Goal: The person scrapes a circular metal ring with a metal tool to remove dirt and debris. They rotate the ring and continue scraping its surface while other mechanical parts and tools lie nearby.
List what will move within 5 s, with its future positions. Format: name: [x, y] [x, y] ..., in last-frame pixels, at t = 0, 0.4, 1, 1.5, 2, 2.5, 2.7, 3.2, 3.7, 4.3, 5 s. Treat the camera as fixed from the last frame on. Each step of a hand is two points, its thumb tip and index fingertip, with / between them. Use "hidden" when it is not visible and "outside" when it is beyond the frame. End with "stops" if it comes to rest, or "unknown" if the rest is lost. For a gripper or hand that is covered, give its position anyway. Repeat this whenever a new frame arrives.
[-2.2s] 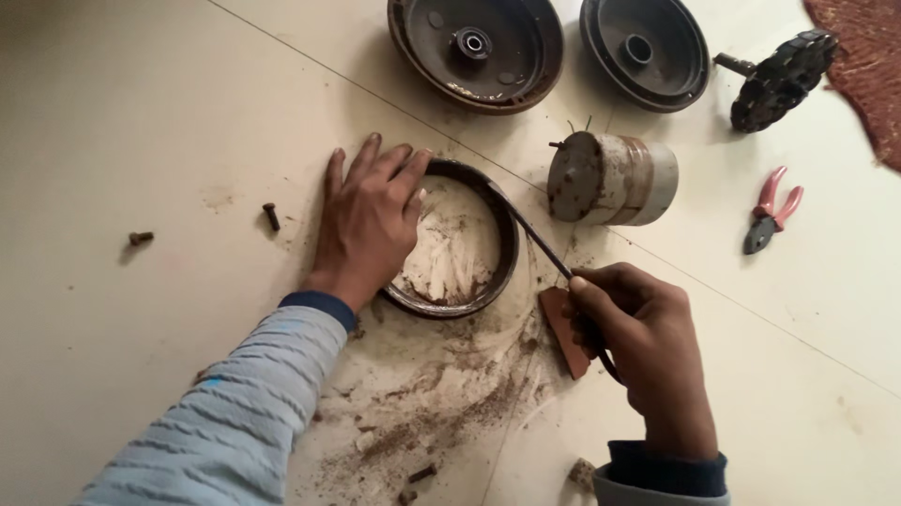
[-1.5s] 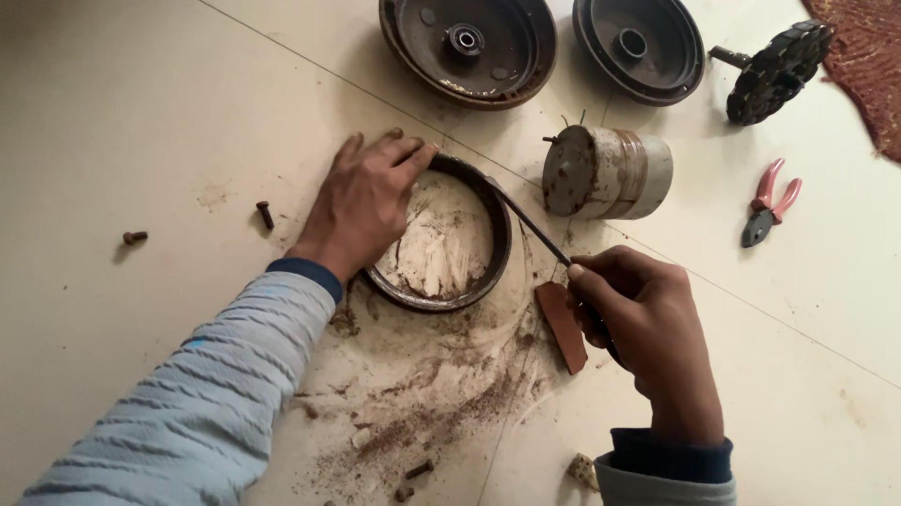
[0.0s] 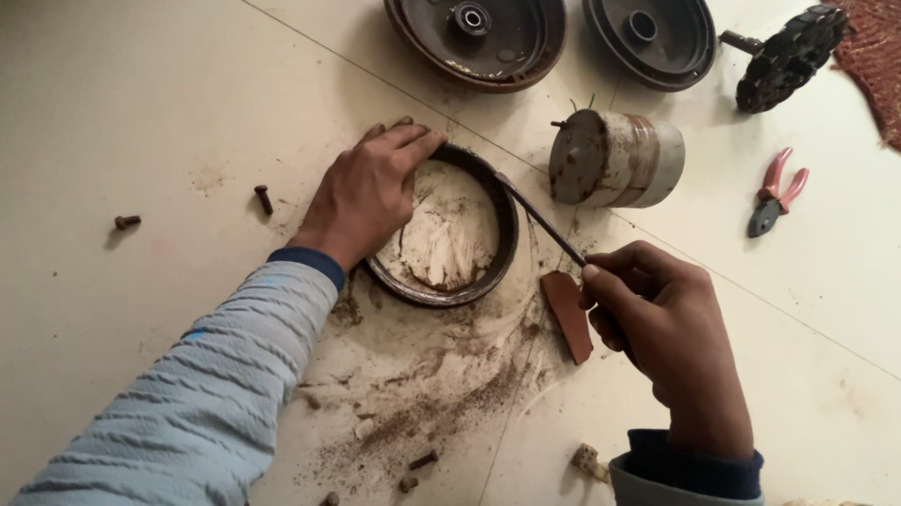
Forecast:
dark metal ring: [438, 225] [435, 224] [431, 222] [434, 208] [430, 202] [428, 205] [433, 216] [440, 231] [440, 231] [445, 220] [418, 254]
metal rod with looped end: [580, 261] [576, 262] [575, 222] [529, 248] [514, 240] [516, 266] [520, 269] [550, 277] stops
small yellow screwdriver: hidden hidden hidden hidden [785, 460] [785, 460] [785, 460] [747, 424] outside outside [623, 376]
left hand: [402, 171]/[435, 134] [393, 170]/[432, 133] [385, 171]/[427, 131] [416, 145]/[434, 118] [400, 136]/[434, 111] [383, 143]/[409, 110] [383, 158]/[396, 122] [617, 338]/[606, 283] [421, 252]/[371, 173] [374, 206]/[376, 144] [360, 190]/[432, 160]
right hand: [592, 273]/[587, 275] [584, 272]/[580, 276] [593, 243]/[580, 232] [516, 255]/[519, 252] [501, 240]/[517, 197] [527, 253]/[530, 255] [539, 259]/[541, 257] [631, 374]/[650, 365] [549, 284]/[548, 280] [525, 306]/[500, 269] [493, 262]/[497, 272]

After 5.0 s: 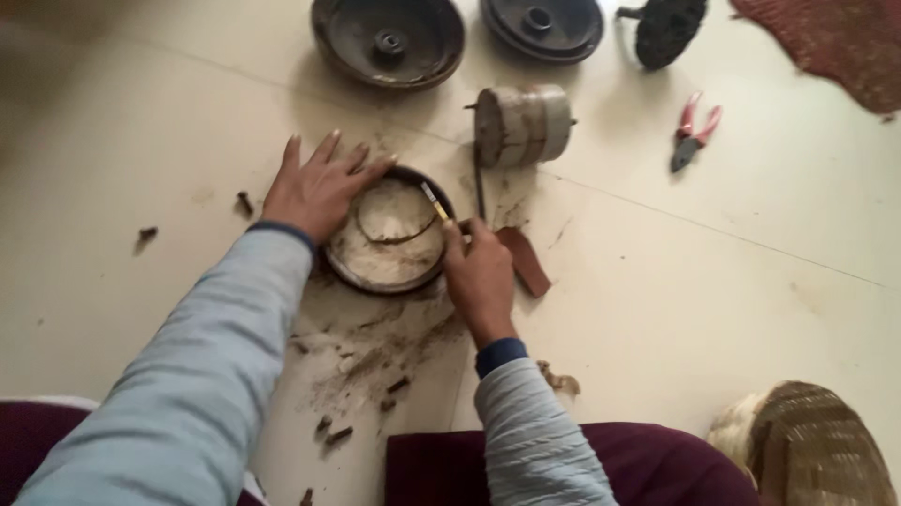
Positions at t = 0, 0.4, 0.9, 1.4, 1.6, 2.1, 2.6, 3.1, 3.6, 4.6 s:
small yellow screwdriver: [446, 219] [412, 204] [393, 201] [384, 188] [379, 179] [371, 174] [378, 176] [369, 171] [361, 167] [363, 165]
left hand: [335, 187]/[389, 152] [376, 227]/[325, 176] [386, 184]/[343, 139] [399, 195]/[366, 143] [397, 198]/[371, 150] stops
right hand: [444, 219]/[456, 231] [445, 214]/[452, 212] [450, 216]/[451, 214] [446, 223]/[450, 207] [441, 233]/[444, 208] [450, 228]/[450, 211] [444, 221]/[446, 205] [444, 213]/[444, 203] [444, 207]/[442, 201] [441, 210]/[439, 196]

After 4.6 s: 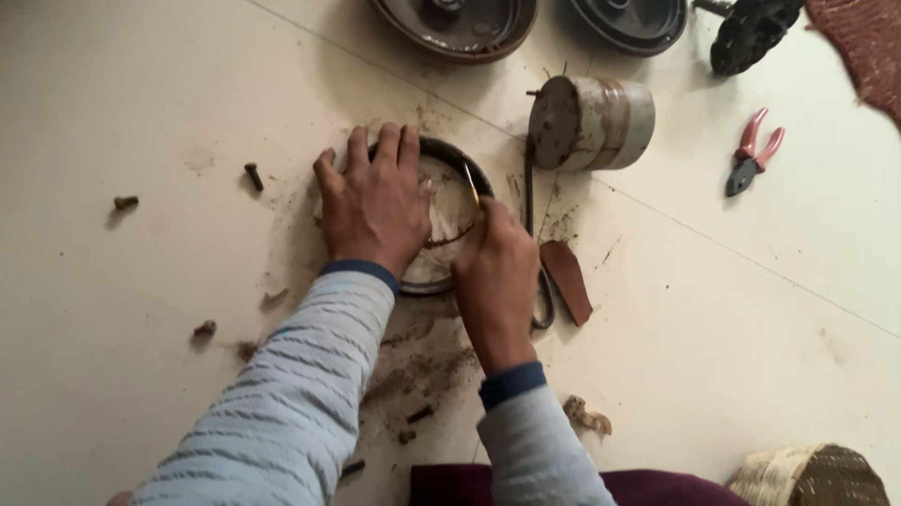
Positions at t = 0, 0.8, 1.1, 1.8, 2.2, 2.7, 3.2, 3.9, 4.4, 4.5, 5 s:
dark metal ring: [417, 215] [416, 210] [422, 201] [410, 179] stops
small yellow screwdriver: [477, 202] [481, 198] [520, 213] [495, 211] [496, 201] [503, 190] [502, 201] [494, 195] [497, 197] [497, 196] [497, 189]
left hand: [425, 183]/[406, 123] [401, 154]/[371, 110] [435, 161]/[415, 112] [408, 61]/[353, 29] [457, 164]/[402, 99] [496, 202]/[436, 116] [491, 207]/[442, 116] [491, 203]/[441, 122] stops
right hand: [480, 214]/[478, 196] [488, 207]/[485, 198] [520, 221]/[501, 229] [496, 218]/[497, 209] [494, 208]/[497, 180] [505, 209]/[504, 176] [500, 210]/[501, 183] [491, 206]/[491, 195] [491, 215]/[493, 192] [491, 214]/[492, 195] [491, 209]/[492, 187]

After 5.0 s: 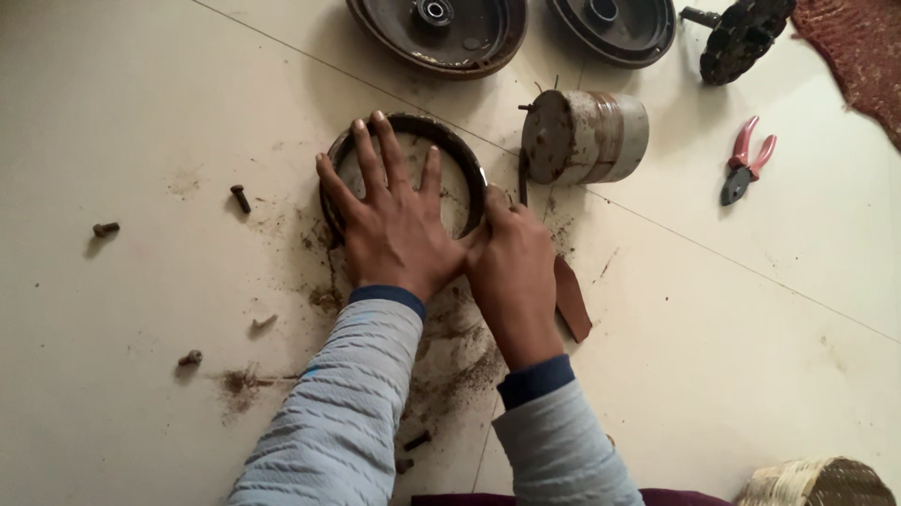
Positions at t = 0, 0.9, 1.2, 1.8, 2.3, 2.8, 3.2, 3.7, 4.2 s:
dark metal ring: [404, 194] [406, 194] [396, 164] [376, 153] [381, 148] stops
small yellow screwdriver: [491, 205] [508, 205] [495, 209] [470, 207] [468, 205] [455, 213] [461, 202] [446, 210] [463, 197]
left hand: [487, 217]/[433, 141] [494, 227]/[437, 143] [458, 228]/[441, 136] [444, 226]/[435, 172] [439, 219]/[436, 183] stops
right hand: [486, 226]/[486, 203] [506, 222]/[509, 190] [490, 215]/[489, 199] [465, 212]/[460, 195] [462, 218]/[454, 207] [467, 218]/[458, 203] [464, 220]/[455, 200] [458, 217]/[450, 185] [470, 217]/[461, 192]

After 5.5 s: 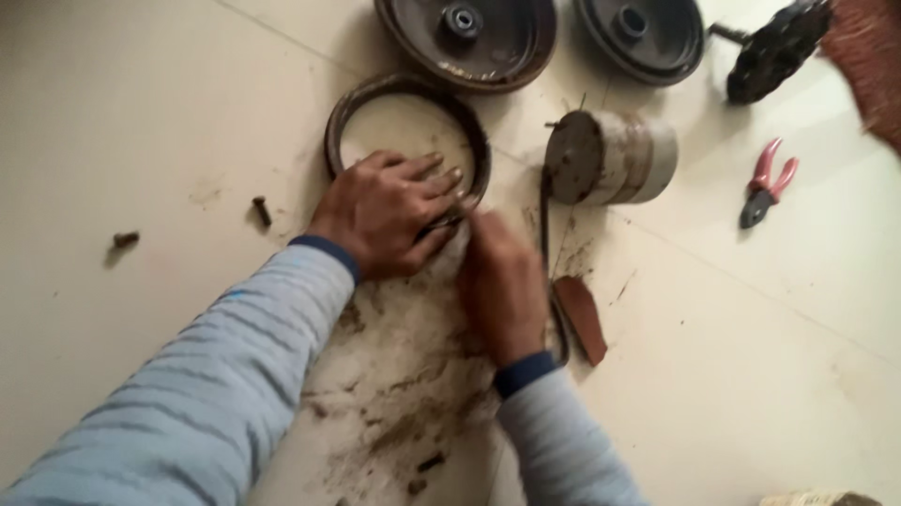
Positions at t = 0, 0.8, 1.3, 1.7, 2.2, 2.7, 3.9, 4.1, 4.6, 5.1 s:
small yellow screwdriver: [473, 218] [499, 225] [488, 232] [493, 221] [485, 238] [482, 235] [492, 222] [486, 238] stops
left hand: [449, 232]/[454, 192] [474, 213]/[450, 202] [470, 210]/[450, 204] stops
right hand: [479, 235]/[467, 207] [501, 237]/[498, 216] [499, 238]/[488, 226] [503, 232]/[485, 218] [497, 243]/[478, 232] [499, 237]/[480, 227] [482, 240]/[484, 222] [481, 236]/[482, 222] [480, 226]/[481, 216] [484, 223]/[482, 210]

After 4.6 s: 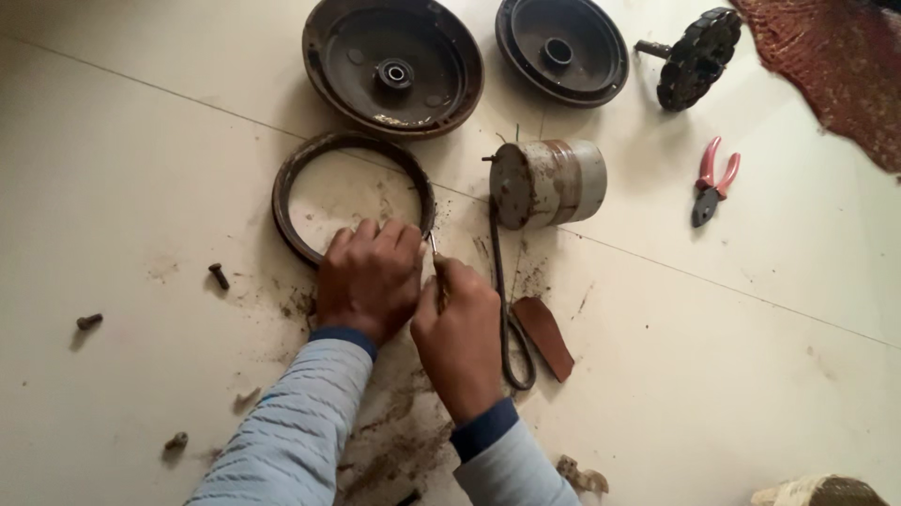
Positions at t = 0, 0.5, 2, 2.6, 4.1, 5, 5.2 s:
small yellow screwdriver: [438, 268] [442, 267] [447, 252] [440, 279] [445, 260] stops
left hand: [421, 246]/[407, 246] [421, 244]/[406, 245] [420, 241]/[409, 242] [421, 240]/[409, 241] [422, 238]/[409, 240] [414, 250]/[404, 243] [411, 261]/[402, 244]

